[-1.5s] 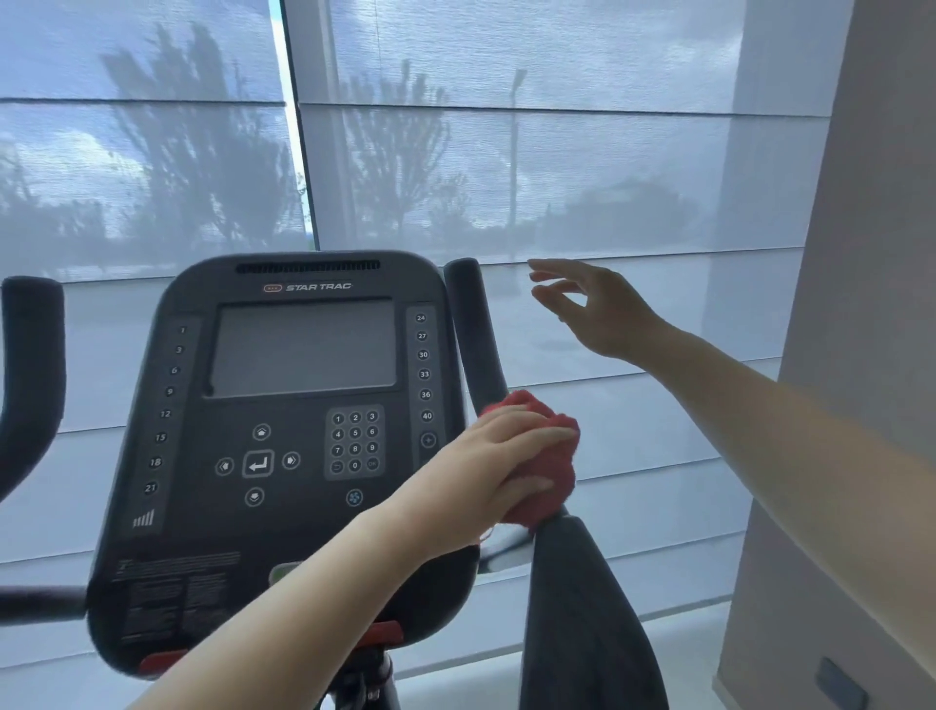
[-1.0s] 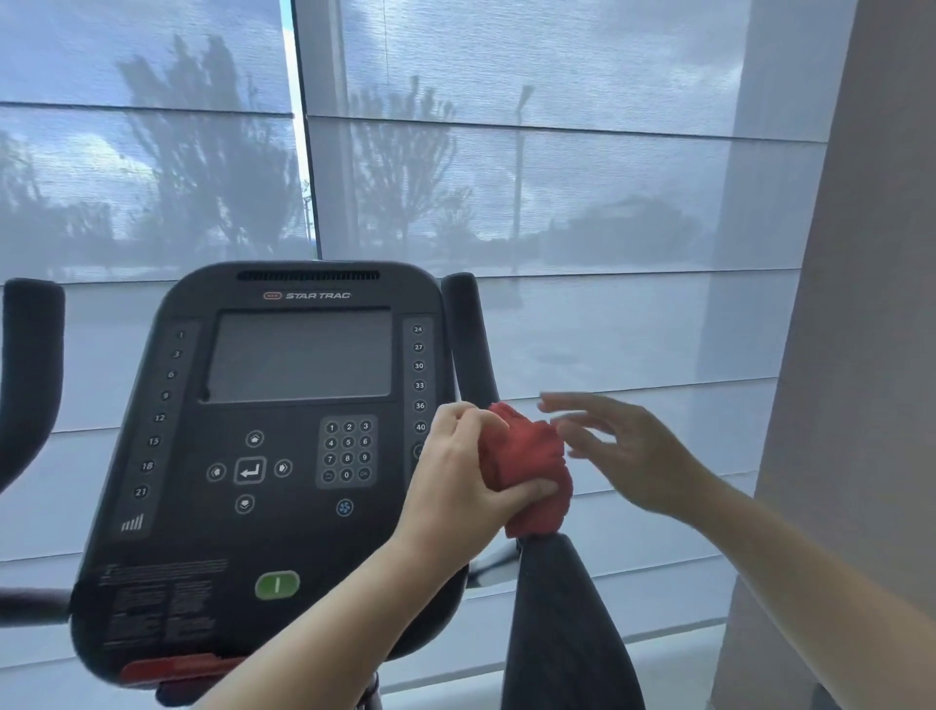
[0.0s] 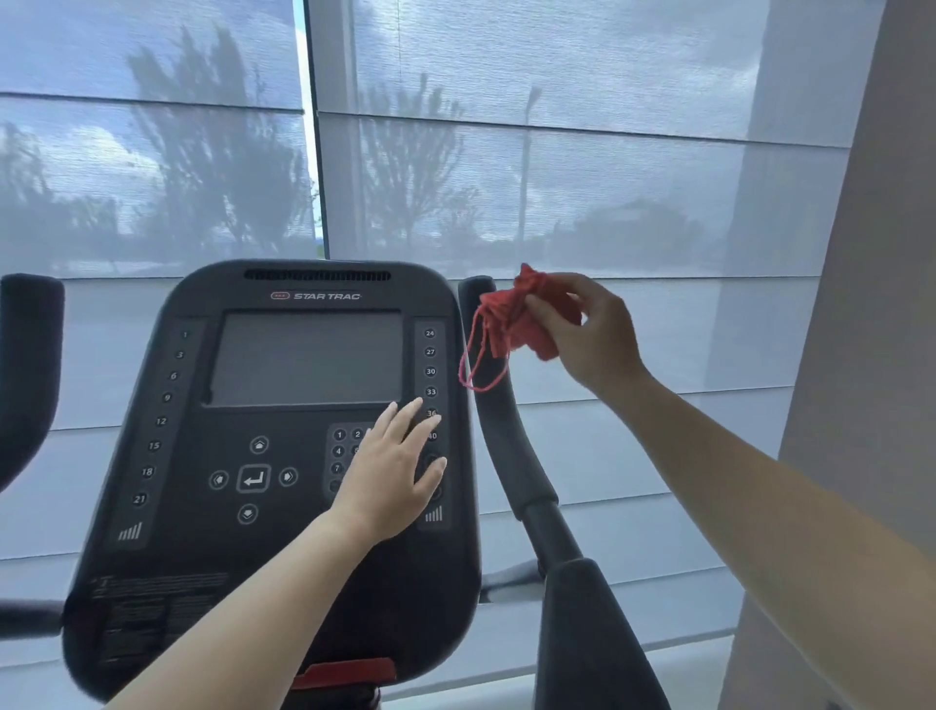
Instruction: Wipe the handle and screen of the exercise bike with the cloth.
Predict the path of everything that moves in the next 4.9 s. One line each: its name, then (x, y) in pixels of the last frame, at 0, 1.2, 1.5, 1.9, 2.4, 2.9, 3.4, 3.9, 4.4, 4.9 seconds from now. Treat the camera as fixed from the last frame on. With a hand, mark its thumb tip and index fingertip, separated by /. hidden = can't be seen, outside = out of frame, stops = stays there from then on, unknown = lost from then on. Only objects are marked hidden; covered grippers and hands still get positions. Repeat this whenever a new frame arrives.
red cloth with drawstring: (525, 313) (534, 426) (553, 453) (569, 462) (597, 496) (586, 695) outside outside outside (522, 617)
left hand: (441, 455)/(436, 409) (426, 486)/(429, 434) (427, 487)/(428, 434) (431, 488)/(428, 429) (418, 532)/(419, 475) outside/(380, 650) outside outside outside outside
right hand: (525, 301)/(529, 285) (523, 423)/(509, 383) (545, 445)/(524, 426) (563, 463)/(541, 435) (580, 473)/(565, 475) (596, 709)/outside outside outside outside (512, 604)/(503, 618)

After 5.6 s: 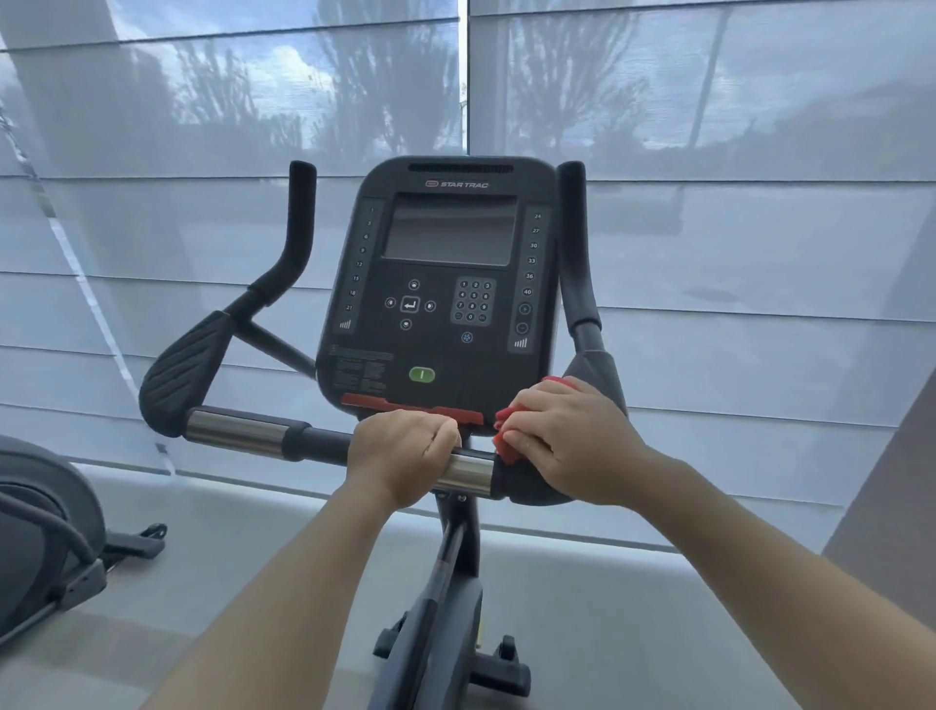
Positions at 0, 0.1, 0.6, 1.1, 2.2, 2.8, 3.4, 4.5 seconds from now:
red cloth with drawstring: (526, 420) (521, 421) (530, 426) (541, 414) (597, 371) (636, 347) (612, 394) (597, 448)
left hand: (444, 420)/(446, 442) (443, 420)/(450, 441) (460, 418)/(448, 453) (467, 420)/(444, 459) (482, 420)/(447, 463) (469, 415)/(452, 461) (469, 414)/(457, 456) (478, 416)/(448, 467)
right hand: (509, 430)/(504, 442) (516, 412)/(514, 429) (528, 420)/(518, 423) (546, 393)/(533, 398) (599, 372)/(578, 336) (622, 344)/(623, 318) (604, 398)/(601, 356) (587, 434)/(604, 401)

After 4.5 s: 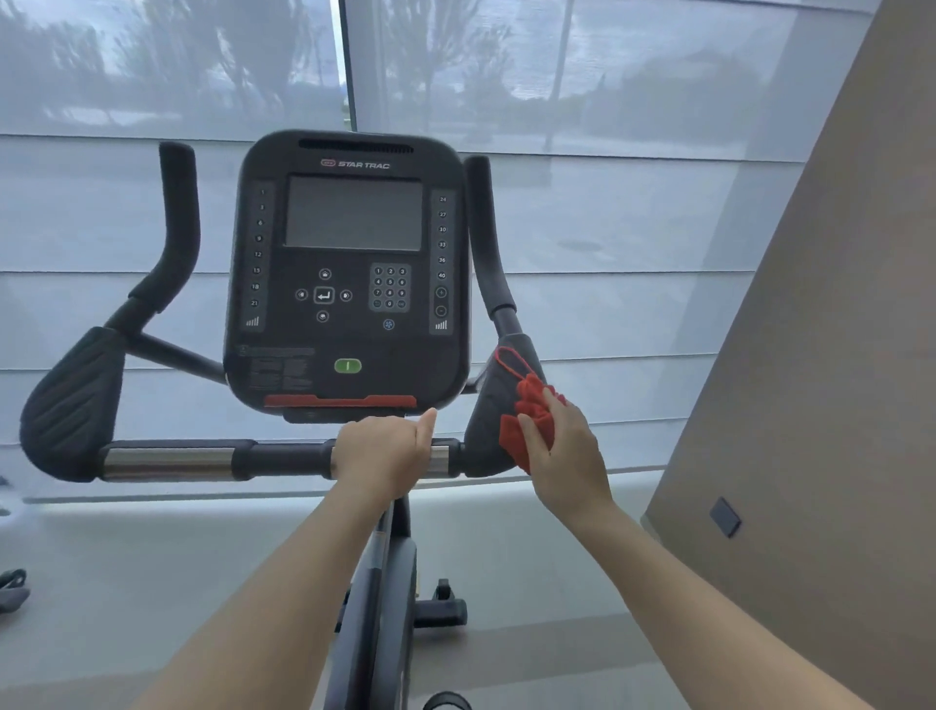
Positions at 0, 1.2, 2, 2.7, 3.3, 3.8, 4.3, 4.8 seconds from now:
red cloth with drawstring: (531, 422) (479, 414) (476, 374) (504, 387) (518, 405) (540, 416) (521, 430) (505, 447)
left hand: (425, 408)/(401, 456) (388, 416)/(368, 453) (387, 410)/(365, 454) (379, 407)/(372, 445) stops
right hand: (523, 412)/(532, 381) (460, 424)/(466, 399) (467, 367)/(481, 365) (499, 386)/(497, 363) (515, 417)/(519, 386) (539, 420)/(545, 396) (511, 438)/(533, 408) (479, 462)/(494, 421)

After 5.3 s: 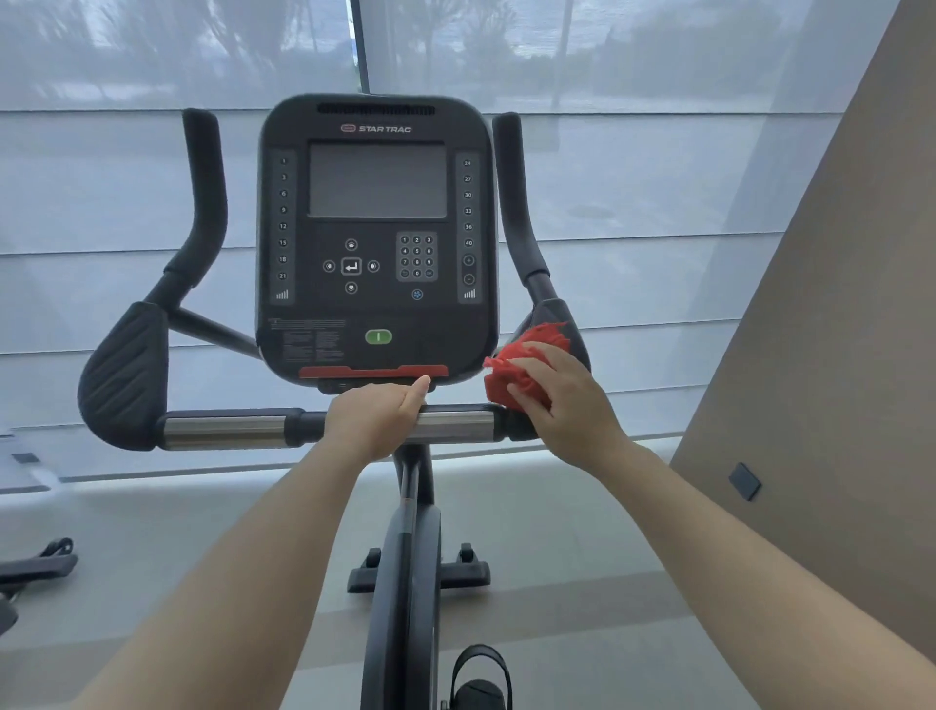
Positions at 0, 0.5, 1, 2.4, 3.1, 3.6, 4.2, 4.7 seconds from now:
red cloth with drawstring: (525, 366) (494, 386) (447, 405) (409, 407) (406, 411) (367, 413) (396, 418) (369, 419)
left hand: (422, 376)/(414, 414) (380, 379)/(357, 424) (381, 379)/(362, 428) (369, 379)/(351, 422) (352, 383)/(331, 427) (312, 380)/(289, 419) (308, 381)/(281, 424) (312, 381)/(289, 423)
right hand: (516, 384)/(507, 362) (474, 394)/(473, 386) (435, 393)/(445, 400) (404, 391)/(422, 403) (405, 392)/(421, 402) (359, 395)/(378, 403) (400, 447)/(390, 394) (352, 459)/(362, 402)

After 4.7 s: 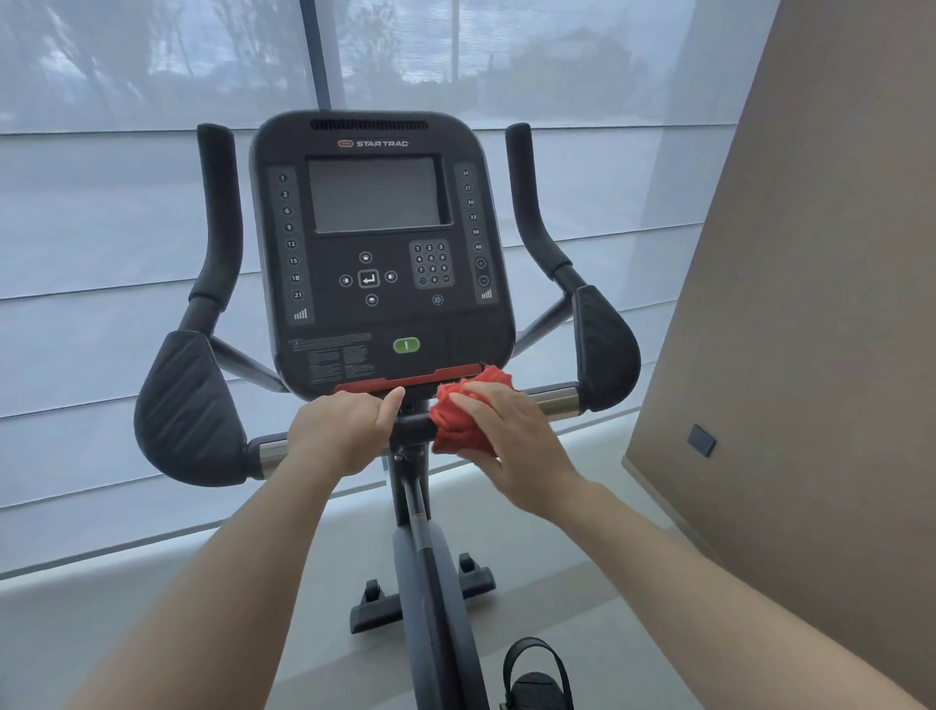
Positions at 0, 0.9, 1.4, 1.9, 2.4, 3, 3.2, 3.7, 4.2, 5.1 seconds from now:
red cloth with drawstring: (468, 411) (487, 408) (415, 421) (393, 428) (400, 427) (400, 431) (341, 430) (314, 424) (269, 444) (300, 440)
left hand: (393, 386)/(370, 433) (383, 387)/(377, 413) (325, 412)/(327, 412) (308, 420)/(309, 432) (317, 406)/(304, 440) (339, 410)/(318, 441) (271, 427)/(270, 437) (234, 419)/(248, 434) (205, 396)/(236, 401) (217, 393)/(240, 393)
right hand: (459, 452)/(457, 397) (477, 441)/(480, 392) (402, 428)/(406, 405) (385, 426)/(391, 406) (396, 415)/(405, 409) (402, 420)/(404, 411) (340, 413)/(348, 410) (317, 397)/(336, 424) (264, 412)/(288, 425) (293, 426)/(313, 421)

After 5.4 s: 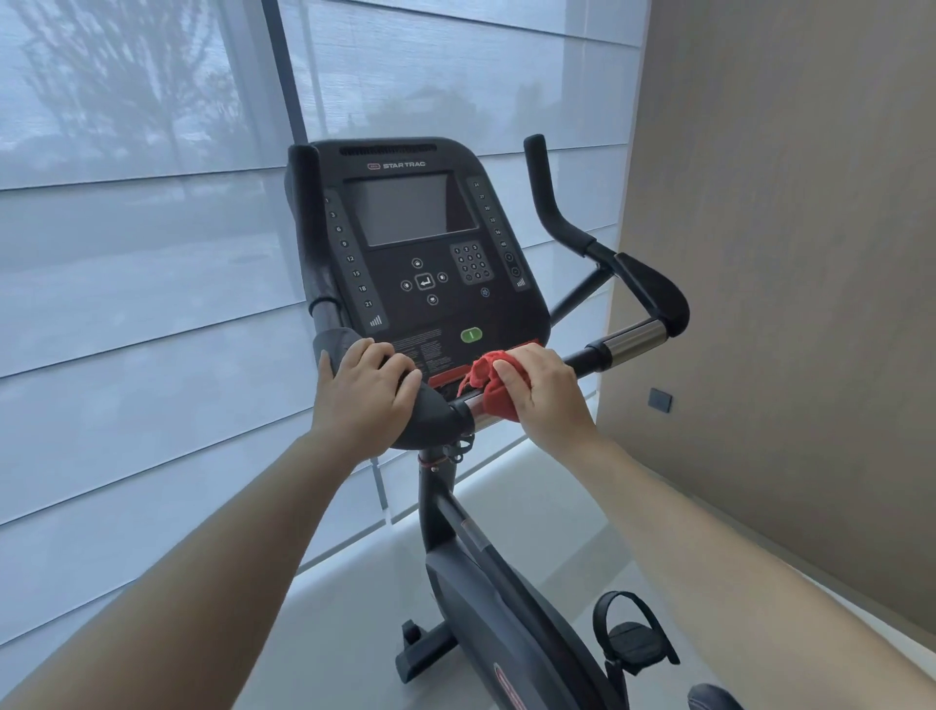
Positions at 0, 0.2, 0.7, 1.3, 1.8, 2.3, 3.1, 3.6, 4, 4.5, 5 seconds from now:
red cloth with drawstring: (494, 384) (565, 355) (601, 336) (484, 393) (421, 368) (390, 399) (425, 412) (432, 404) (439, 402) (357, 376) (364, 359)
left hand: (410, 369)/(411, 373) (432, 355)/(429, 364) (458, 336)/(453, 356) (415, 331)/(412, 342) (362, 348)/(382, 342) (351, 349)/(375, 338) (425, 353)/(441, 339) (426, 382)/(431, 371) (441, 377)/(455, 375) (363, 336)/(340, 339) (391, 347)/(387, 335)
right hand: (500, 360)/(499, 367) (572, 331)/(563, 336) (605, 314)/(605, 328) (492, 365)/(484, 379) (430, 334)/(424, 350) (393, 384)/(395, 372) (451, 411)/(453, 360) (466, 352)/(451, 357) (475, 349)/(459, 367) (476, 351)/(468, 376) (495, 355)/(505, 388)

